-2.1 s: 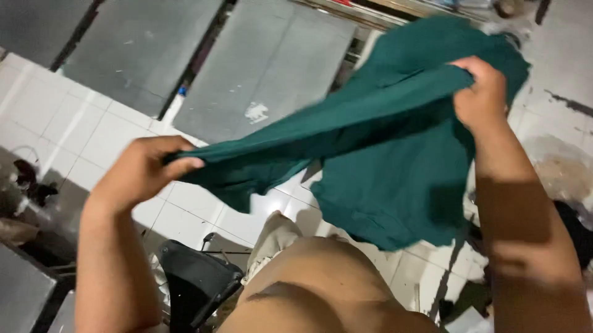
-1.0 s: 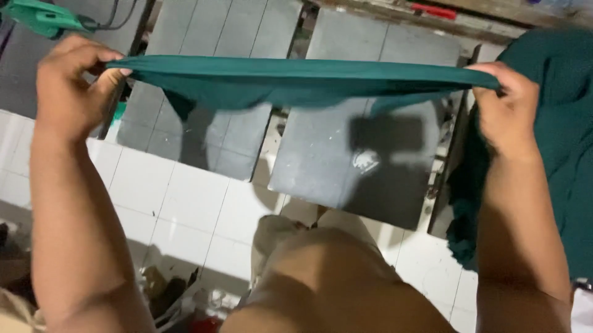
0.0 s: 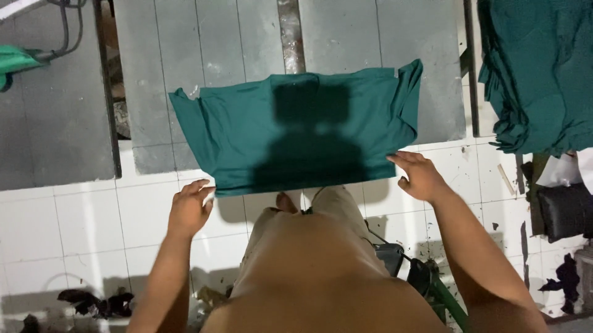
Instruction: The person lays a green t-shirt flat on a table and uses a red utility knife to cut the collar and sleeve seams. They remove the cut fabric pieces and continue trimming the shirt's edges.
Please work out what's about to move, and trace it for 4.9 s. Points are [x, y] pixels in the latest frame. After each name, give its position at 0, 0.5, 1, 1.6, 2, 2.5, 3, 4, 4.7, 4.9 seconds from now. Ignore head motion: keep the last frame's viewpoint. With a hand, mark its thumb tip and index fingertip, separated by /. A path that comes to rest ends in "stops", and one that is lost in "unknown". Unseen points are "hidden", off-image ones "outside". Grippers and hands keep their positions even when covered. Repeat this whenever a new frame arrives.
green t-shirt: [301, 131] [298, 131] [302, 103] [296, 45] [291, 42] [295, 34] [292, 31] [299, 42] [303, 31] [311, 41]
left hand: [211, 201]/[214, 191] [227, 106]/[220, 94] [207, 55]/[204, 52] outside outside [161, 16]/[158, 16] [152, 20]/[138, 22] [140, 21]/[137, 24] [226, 6]/outside outside
right hand: [401, 178]/[389, 159] [373, 88]/[376, 85] [389, 34]/[386, 35] outside outside outside outside outside [449, 2]/outside outside

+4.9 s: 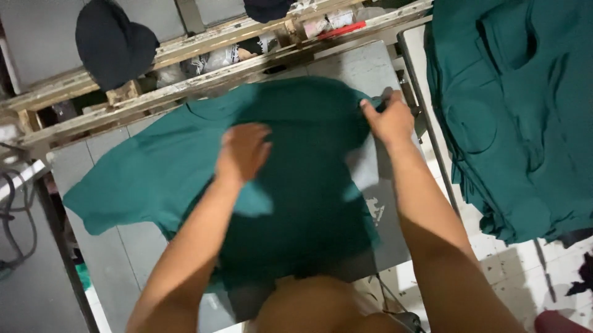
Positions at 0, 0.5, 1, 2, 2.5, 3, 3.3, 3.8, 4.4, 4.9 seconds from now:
green t-shirt: [269, 185] [281, 182] [281, 182] [301, 171] [268, 179] [256, 183] [255, 178] [250, 184] [251, 205] [255, 208]
left hand: [269, 142]/[265, 132] [355, 88]/[350, 89] [357, 98]/[349, 93] [383, 86]/[388, 77] [152, 179]/[132, 172] [107, 218]/[99, 221] [97, 210]/[90, 215] [178, 276]/[166, 270] [174, 302]/[178, 304] [218, 311]/[213, 317]
right hand: [368, 105]/[383, 101] [394, 110]/[400, 95] [380, 121]/[385, 119] [397, 126]/[401, 107] [371, 131]/[376, 112] [292, 186]/[292, 157] [298, 198]/[299, 175] [356, 231]/[364, 214] [365, 232]/[365, 243] [362, 271]/[368, 267]

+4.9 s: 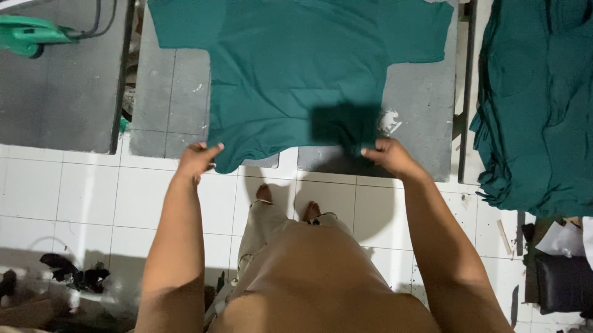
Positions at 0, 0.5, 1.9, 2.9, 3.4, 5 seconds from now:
green t-shirt: [296, 65] [299, 91] [305, 78] stops
left hand: [223, 145]/[215, 152] [200, 162]/[200, 172] [199, 62]/[200, 62] [135, 37]/[130, 30] [91, 51]/[86, 53] [279, 51]/[272, 41]
right hand: [363, 150]/[368, 154] [369, 173]/[370, 167] [316, 125]/[319, 132] [320, 123]/[323, 130] [314, 116]/[322, 129] outside

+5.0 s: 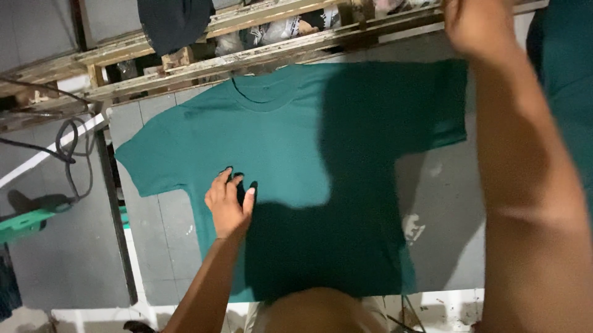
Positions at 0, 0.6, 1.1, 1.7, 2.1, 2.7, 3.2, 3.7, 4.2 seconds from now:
red utility knife: hidden [302, 93] [301, 102] [294, 104] [294, 103] [294, 101] [297, 96] [288, 102] [291, 100]
left hand: [251, 188]/[241, 175] [276, 88]/[283, 75] [281, 86]/[282, 83] [280, 87]/[281, 83] [276, 79]/[275, 82] [280, 84]/[280, 84] [278, 80]/[278, 84] [275, 77]/[276, 82] [272, 73]/[276, 76]
right hand: [452, 17]/[453, 8] [302, 101]/[299, 102] [302, 103]/[298, 101] [296, 105]/[293, 105] [295, 106]/[292, 105] [294, 106]/[291, 106] [297, 102]/[294, 98] [289, 108]/[287, 106] [291, 110]/[295, 96]

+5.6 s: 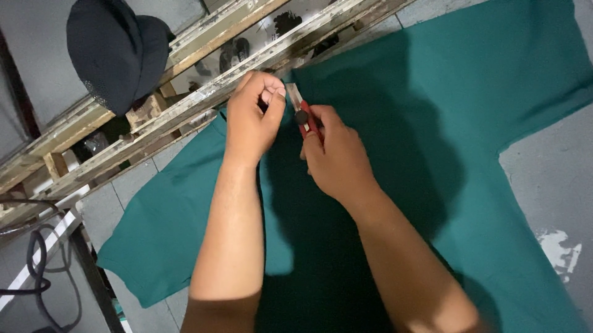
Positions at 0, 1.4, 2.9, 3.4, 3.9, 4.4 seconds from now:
red utility knife: [304, 119] [301, 119] [314, 104] [312, 108] [309, 112] [308, 112]
left hand: [279, 90]/[282, 92] [278, 88]/[279, 92] [274, 84]/[277, 90] [268, 86]/[272, 81] [279, 88]/[280, 91] [266, 81]/[270, 86]
right hand: [311, 134]/[308, 111] [308, 132]/[306, 114] [320, 119]/[315, 98] [317, 122]/[311, 103] [315, 125]/[310, 106] [314, 127]/[309, 108]

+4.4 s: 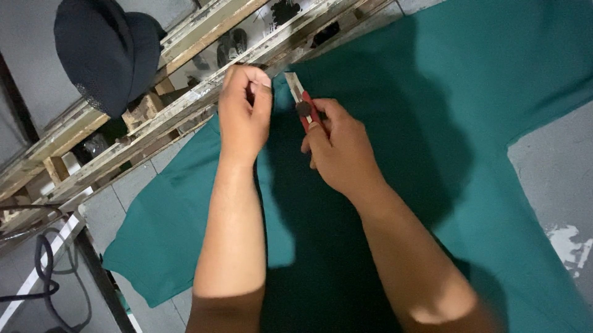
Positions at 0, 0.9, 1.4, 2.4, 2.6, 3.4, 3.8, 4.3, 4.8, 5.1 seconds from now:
left hand: [261, 79]/[266, 84] [276, 87]/[279, 90] [272, 84]/[273, 89] [272, 84]/[270, 75] [253, 76]/[260, 75] [229, 72]/[236, 70] [282, 93]/[284, 90] [279, 93]/[281, 93] [268, 83]/[273, 81] [281, 89]/[280, 87]

